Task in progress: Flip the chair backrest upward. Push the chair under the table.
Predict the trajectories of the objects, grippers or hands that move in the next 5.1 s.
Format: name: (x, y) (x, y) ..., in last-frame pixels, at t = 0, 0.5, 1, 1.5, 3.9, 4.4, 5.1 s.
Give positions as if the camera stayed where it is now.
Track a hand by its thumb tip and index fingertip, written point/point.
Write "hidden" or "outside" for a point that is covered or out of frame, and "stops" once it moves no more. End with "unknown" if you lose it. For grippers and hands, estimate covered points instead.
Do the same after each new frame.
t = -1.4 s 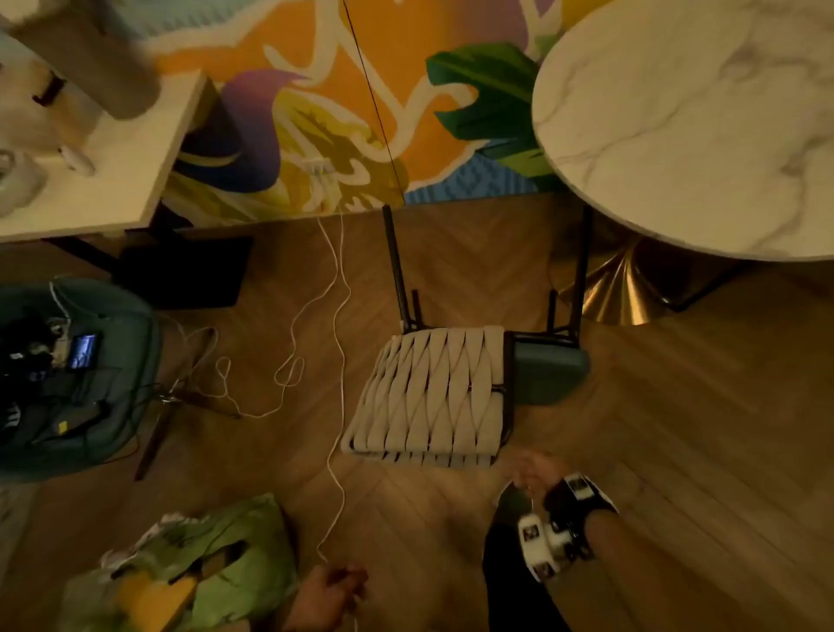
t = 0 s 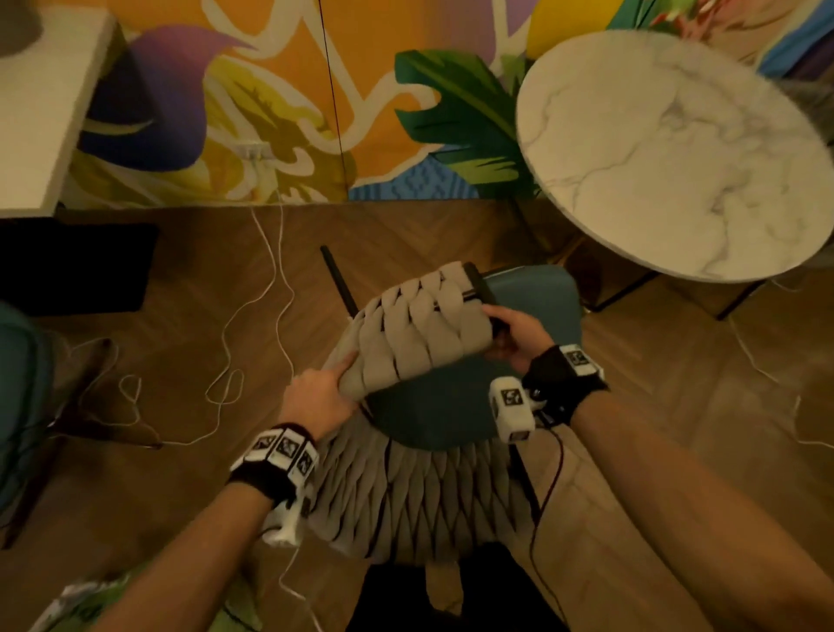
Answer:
woven-back chair with teal seat: (437, 397) (406, 381) (398, 397) (392, 392) (394, 227) (394, 217) (408, 185)
left hand: (361, 392)/(358, 345) (299, 413)/(280, 423) (294, 472)/(279, 478) (286, 467)/(268, 460) (306, 248)/(295, 259) unknown
right hand: (481, 308)/(475, 314) (474, 303)/(478, 317) (488, 250)/(481, 262) (490, 425)/(487, 424) (467, 271)/(468, 287) (455, 275)/(451, 286) (459, 245)/(454, 268)

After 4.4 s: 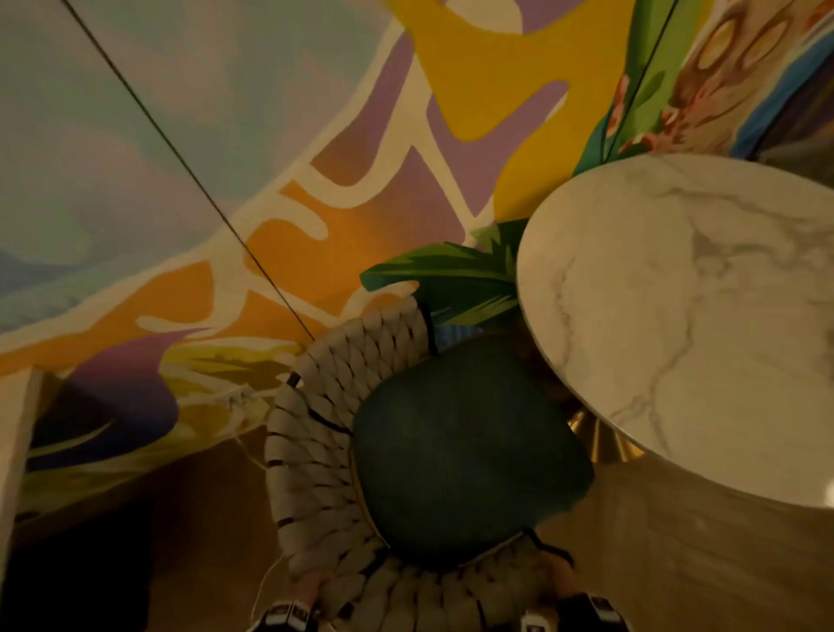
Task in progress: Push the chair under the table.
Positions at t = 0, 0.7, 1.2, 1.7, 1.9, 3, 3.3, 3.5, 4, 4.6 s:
woven-back chair with teal seat: (420, 463) (430, 435) (451, 418) (459, 422) (464, 430) (466, 427) (465, 428) (465, 427) (453, 426) (439, 426)
right hand: (537, 568)/(536, 581) (531, 540)/(533, 561) (574, 497)/(577, 525) (531, 528)/(535, 543) (540, 543)/(541, 553) (553, 526)/(557, 546) (558, 551)/(591, 541) (550, 575)/(550, 511) (528, 562)/(520, 542) (513, 562)/(499, 539)

